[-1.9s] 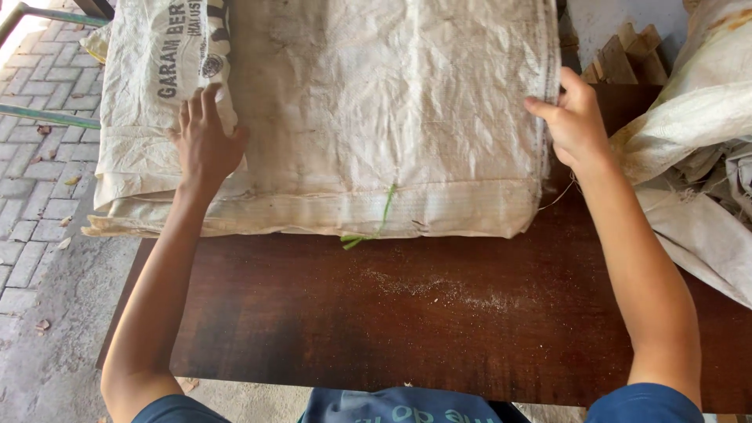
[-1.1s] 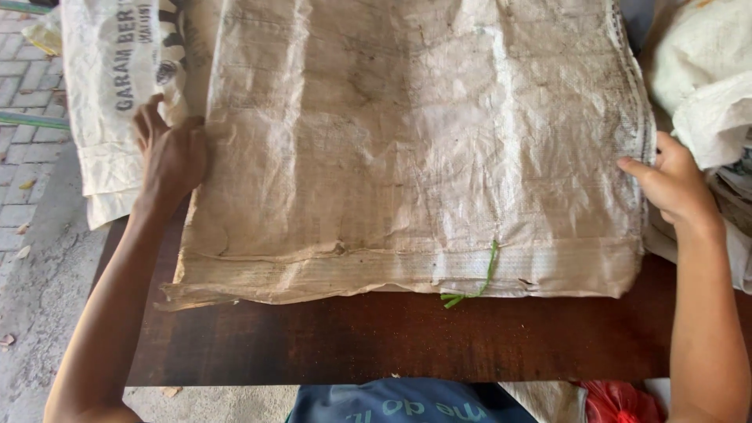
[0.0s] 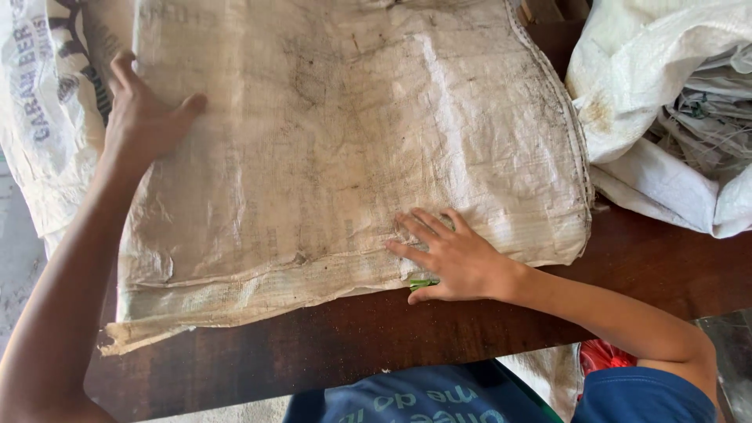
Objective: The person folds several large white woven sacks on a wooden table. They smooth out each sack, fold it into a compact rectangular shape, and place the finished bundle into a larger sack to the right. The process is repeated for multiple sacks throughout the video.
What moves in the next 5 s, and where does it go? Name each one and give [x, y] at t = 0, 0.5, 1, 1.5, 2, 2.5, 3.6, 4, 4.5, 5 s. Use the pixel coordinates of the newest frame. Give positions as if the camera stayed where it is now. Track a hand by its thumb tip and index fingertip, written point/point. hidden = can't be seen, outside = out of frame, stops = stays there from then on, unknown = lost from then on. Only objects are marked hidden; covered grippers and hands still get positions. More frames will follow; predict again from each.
stained woven sacks with green tie: [353, 147] [386, 171] [452, 157] [445, 166] [451, 170] [432, 174] [412, 188] [429, 122] [410, 118] [433, 110]
left hand: [199, 102]/[128, 55] [234, 23]/[254, 22] [488, 131]/[471, 99] [413, 215]/[420, 159] [362, 177]/[344, 152] [360, 186]/[347, 150] [314, 203]/[335, 176] [316, 162]/[310, 162] [326, 206]/[288, 161] [299, 161]/[290, 150]
right hand: [410, 300]/[384, 237] [407, 293]/[383, 248] [410, 324]/[389, 281] [458, 374]/[433, 350] [416, 193]/[429, 139] [432, 190]/[432, 152] [511, 197]/[476, 209] [506, 171]/[508, 152] [499, 127]/[497, 126] [537, 200]/[526, 126]

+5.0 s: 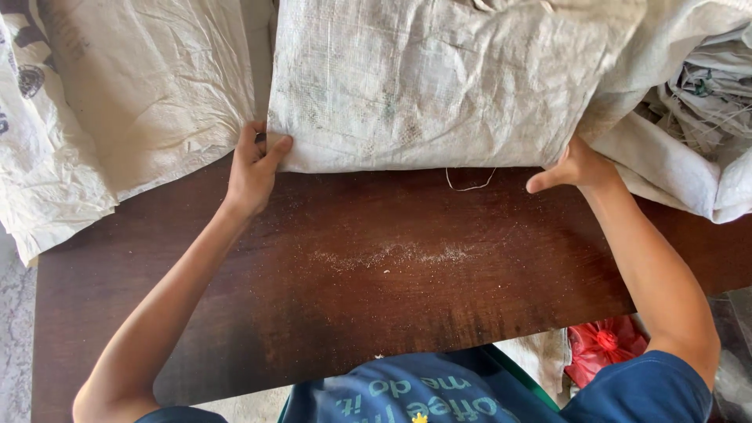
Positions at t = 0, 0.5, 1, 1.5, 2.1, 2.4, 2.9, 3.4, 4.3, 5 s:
stained woven sacks with green tie: [429, 85] [399, 85] [414, 103] [403, 117] [412, 125] [410, 112] [412, 118] [415, 112] [411, 92] [394, 121]
left hand: [286, 139]/[276, 127] [283, 147]/[279, 143] [278, 158]/[276, 152] [275, 158]/[259, 145] [385, 243]/[390, 197] [378, 222]/[406, 199] [370, 199]/[408, 177] [366, 193]/[396, 156] [355, 165]/[366, 151] [338, 244]/[340, 212]
right hand: [535, 180]/[526, 101] [479, 108]/[512, 81] [388, 115]/[367, 61] [396, 110]/[367, 60] [410, 91]/[422, 39] [429, 85]/[452, 38] [435, 128]/[438, 76] [462, 164]/[439, 164] [455, 154]/[432, 141] [432, 201]/[422, 196]

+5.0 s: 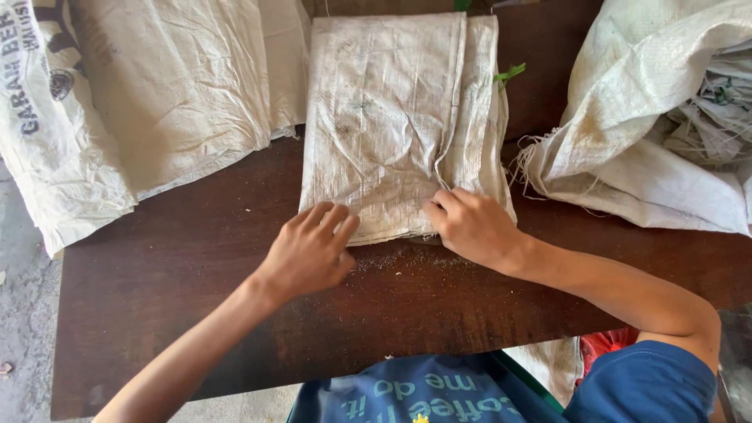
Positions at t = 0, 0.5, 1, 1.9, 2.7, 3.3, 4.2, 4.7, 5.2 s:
stained woven sacks with green tie: [405, 127] [405, 125] [406, 139] [405, 145] [423, 141] [408, 134] [419, 149] [403, 148] [419, 154]
left hand: [346, 247]/[350, 215] [318, 219]/[360, 199] [345, 218]/[371, 204] [335, 203]/[356, 163] [330, 185]/[375, 156] [330, 160]/[355, 137] [334, 168]/[350, 153] [331, 161]/[355, 137] [347, 190]/[362, 158]
right hand: [441, 207]/[431, 202] [458, 205]/[436, 199] [466, 207]/[455, 195] [488, 173]/[487, 179] [454, 191]/[446, 169] [451, 153]/[441, 142] [448, 163]/[458, 128] [477, 168]/[461, 155] [472, 198]/[460, 176]

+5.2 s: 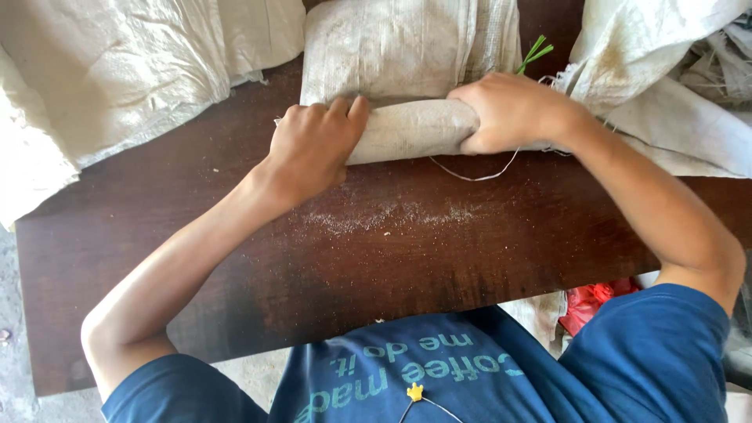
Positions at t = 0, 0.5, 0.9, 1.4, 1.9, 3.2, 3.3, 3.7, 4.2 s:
stained woven sacks with green tie: [411, 100] [402, 96] [397, 98] [400, 89] [395, 72] [414, 57] [417, 61] [409, 58] [404, 67]
left hand: [332, 145]/[347, 107] [308, 152]/[349, 127] [328, 149]/[345, 89] [326, 94]/[358, 40] [321, 111]/[342, 41] [383, 78]/[365, 44] [382, 78]/[367, 36] [380, 95]/[359, 26] [377, 112]/[349, 34]
right hand: [471, 148]/[457, 124] [447, 118]/[442, 77] [459, 134]/[459, 94] [461, 131]/[433, 98] [449, 99]/[415, 38] [449, 95]/[430, 2] [452, 96]/[435, 12] [448, 101]/[438, 14] [438, 111]/[426, 27]

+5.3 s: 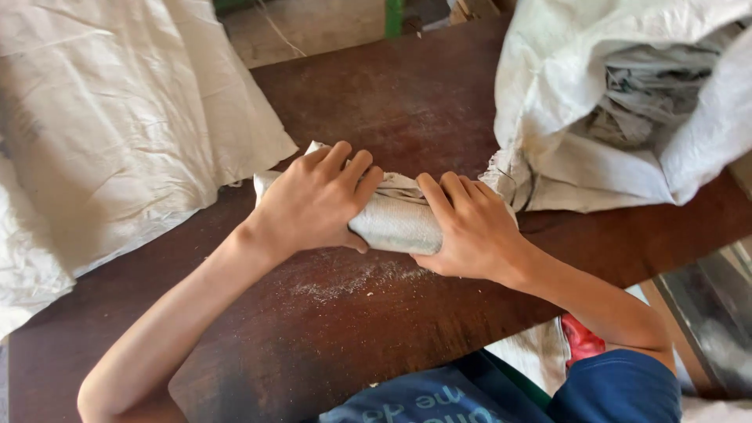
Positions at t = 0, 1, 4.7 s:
stained woven sacks with green tie: [388, 214] [530, 298] [647, 163]
large white storage sack: [623, 103] [623, 103] [609, 141]
left hand: [363, 248]/[364, 173] [600, 175]/[597, 158] outside
right hand: [418, 252]/[424, 180] [574, 363]/[605, 272] [737, 105]/[710, 96]

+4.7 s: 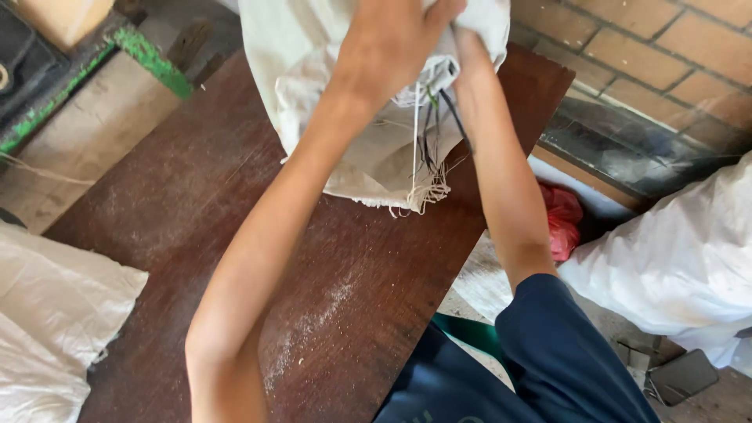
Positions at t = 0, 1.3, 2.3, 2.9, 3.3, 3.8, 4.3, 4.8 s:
stained woven sacks with green tie: [437, 76] [382, 73] hidden hidden hidden hidden hidden hidden
large white storage sack: [364, 94] [358, 67] hidden [391, 75] [387, 84] [390, 98] [377, 100] [376, 92]
left hand: [457, 3]/outside outside unknown
right hand: outside [350, 52]/outside [378, 97]/[417, 27] [345, 195]/[339, 190] [340, 181]/[333, 185] [420, 168]/[416, 175] [344, 141]/[326, 120] [332, 91]/[299, 38]

